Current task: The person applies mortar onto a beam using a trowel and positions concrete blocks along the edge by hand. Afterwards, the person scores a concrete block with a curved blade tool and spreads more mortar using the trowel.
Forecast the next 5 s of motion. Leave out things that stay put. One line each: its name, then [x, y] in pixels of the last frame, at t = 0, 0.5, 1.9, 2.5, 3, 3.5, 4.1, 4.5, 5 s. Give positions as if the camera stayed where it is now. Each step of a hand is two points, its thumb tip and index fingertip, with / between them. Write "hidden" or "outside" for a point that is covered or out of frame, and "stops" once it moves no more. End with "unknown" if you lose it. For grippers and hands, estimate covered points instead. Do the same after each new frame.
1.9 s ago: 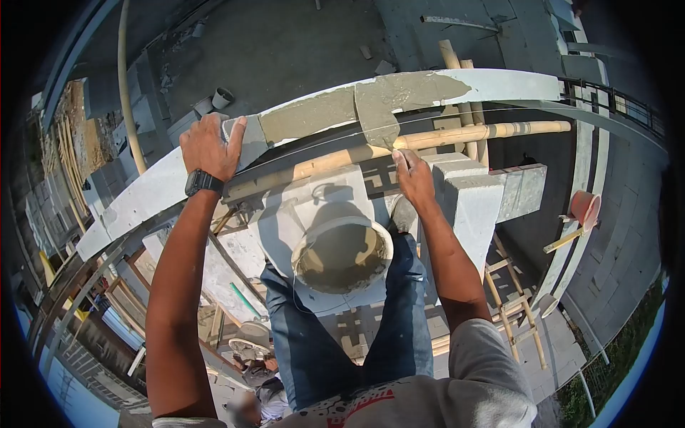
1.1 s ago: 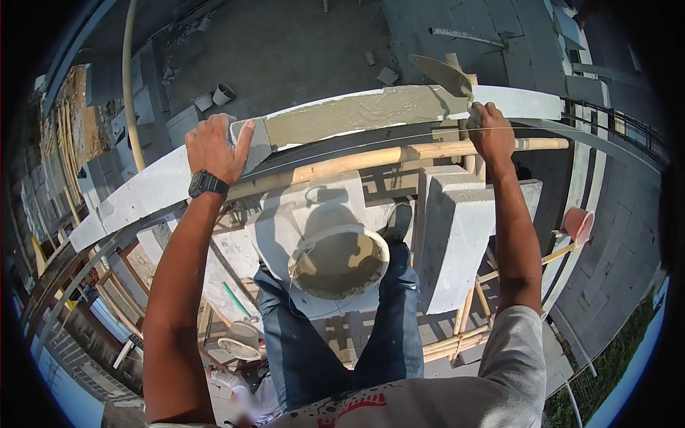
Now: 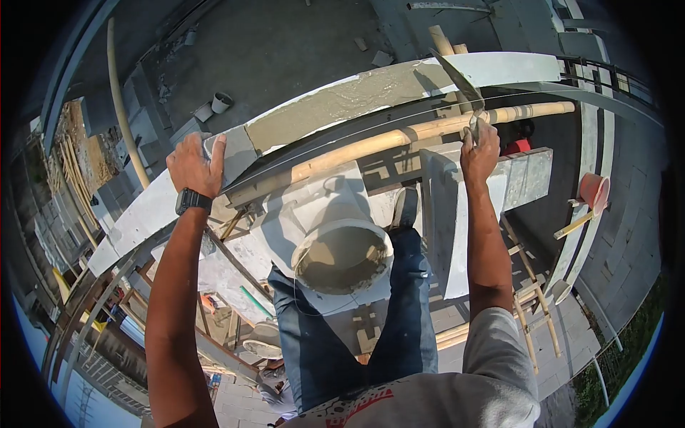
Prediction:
steel trowel with wooden handle: [464, 91] [391, 254] [495, 79] [493, 74] [449, 109] [487, 105] [419, 116] [463, 103] [308, 160]
left hand: [222, 139]/[206, 142] [218, 142]/[204, 143] [212, 139]/[199, 124] [212, 141]/[201, 136] stops
right hand: [471, 131]/[479, 119] [407, 294]/[413, 279] [524, 108]/[522, 92] [511, 108]/[513, 96] [465, 136]/[461, 134] [487, 128]/[484, 128] [430, 148]/[432, 143] [463, 128]/[459, 130] [322, 182]/[326, 180]

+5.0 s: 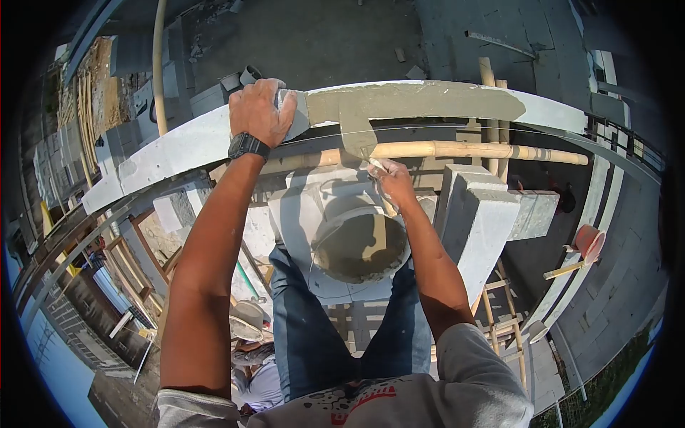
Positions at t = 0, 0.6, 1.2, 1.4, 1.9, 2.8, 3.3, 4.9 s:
steel trowel with wooden handle: [361, 143] [377, 257] [375, 249] [336, 176] [324, 158] [317, 128] [325, 184] [310, 194]
left hand: [293, 95]/[280, 88] [285, 98]/[284, 84] [261, 97]/[246, 94] stops
right hand: [370, 167]/[372, 167] [376, 290]/[387, 283] [376, 303]/[382, 285] [326, 230]/[338, 212] [299, 209]/[315, 193] [338, 151]/[316, 155] [353, 206]/[329, 215] [345, 209]/[326, 220]

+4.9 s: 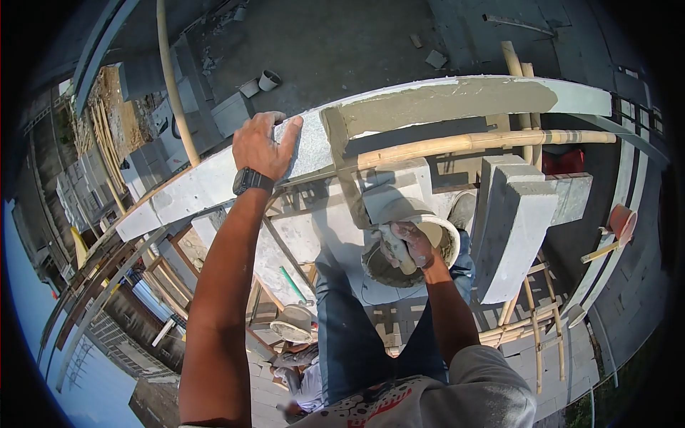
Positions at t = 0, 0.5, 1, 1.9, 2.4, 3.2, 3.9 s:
steel trowel with wooden handle: [359, 209] [348, 199] [413, 279] [427, 269] stops
white concrete block: [520, 235] [520, 235] [520, 235] [516, 232] [510, 243] [537, 229] [599, 248]
left hand: [299, 123]/[281, 120] [297, 122]/[280, 121] [297, 121]/[282, 119] [547, 201]/[537, 174] [539, 223]/[527, 193] [548, 218]/[535, 195] [286, 118]/[275, 129]
right hand: [397, 225]/[378, 237] [375, 212]/[357, 227] [427, 303]/[427, 304] [498, 297]/[485, 295] [494, 306]/[480, 306] [523, 273]/[550, 260] unknown

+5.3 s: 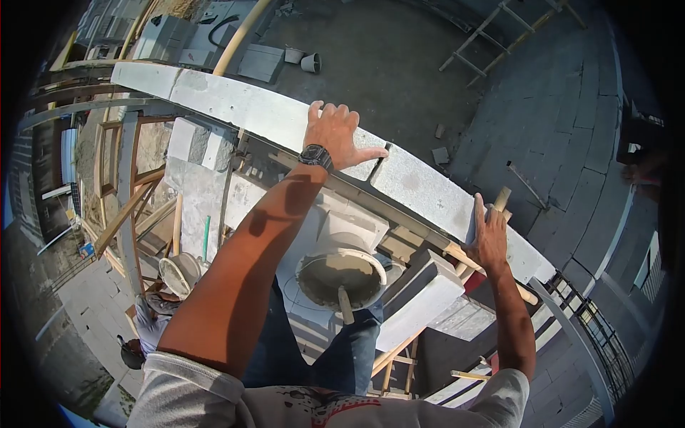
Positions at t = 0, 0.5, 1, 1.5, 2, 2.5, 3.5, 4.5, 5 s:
white concrete block: [449, 205] [446, 201] [448, 203] [490, 233] [491, 235] [487, 232] [486, 232] [456, 210] [459, 211]
left hand: [383, 155]/[349, 124] [383, 157]/[352, 124] [384, 158]/[351, 128] [381, 152]/[359, 127] [425, 156]/[402, 143] [428, 155]/[403, 150] [422, 150]/[402, 148] [426, 157]/[402, 154] [424, 155]/[397, 155]
right hand: [467, 246]/[480, 194] [473, 240]/[481, 189] [473, 243]/[480, 190] [481, 260]/[502, 238] [515, 280]/[522, 273] [518, 267]/[527, 262] [514, 268]/[524, 265] stops

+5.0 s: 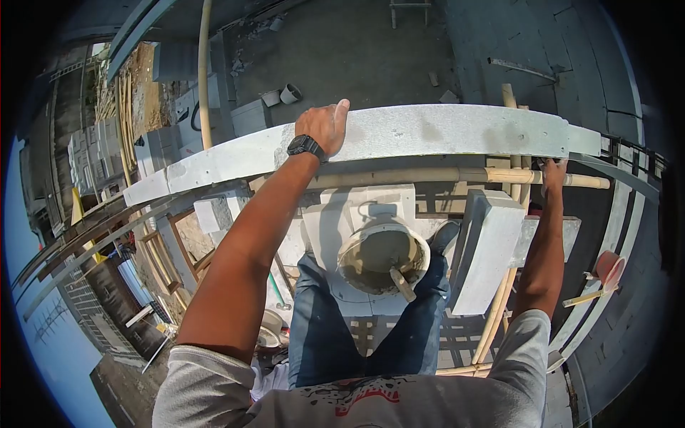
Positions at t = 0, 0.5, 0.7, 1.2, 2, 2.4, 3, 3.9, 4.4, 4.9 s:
white concrete block: [439, 129] [446, 129] [455, 130] [468, 129] [471, 131] [475, 129] [478, 128] [450, 124] [468, 121] [479, 128]
right hand: [547, 156]/[557, 144] [546, 157]/[557, 143] [546, 156]/[557, 143] [545, 154]/[559, 146] [545, 151]/[559, 146] [546, 153]/[556, 149] [547, 156]/[558, 149] [549, 130]/[527, 142] [349, 107]/[354, 119] [341, 123]/[352, 129]

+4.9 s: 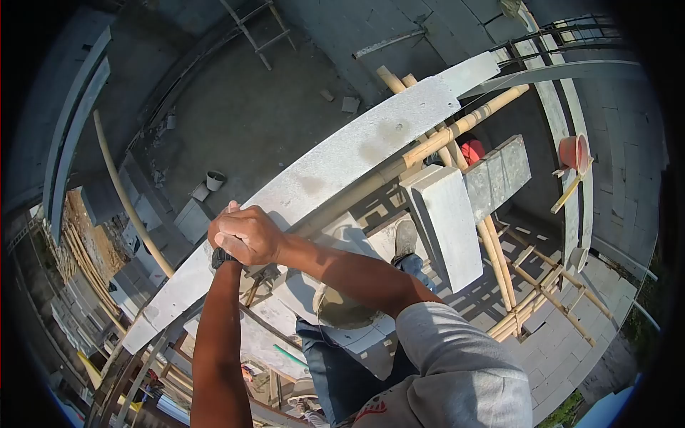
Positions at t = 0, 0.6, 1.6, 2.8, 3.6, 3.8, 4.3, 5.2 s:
white concrete block: [345, 155] [346, 150] [347, 153] [354, 135] [333, 155] [334, 154] stops
right hand: [223, 241]/[236, 238] [291, 160]/[300, 168] [253, 211]/[267, 202] [330, 154]/[345, 157] [438, 111]/[436, 104] [435, 111]/[437, 106] [435, 108]/[433, 107] [443, 110]/[429, 112]

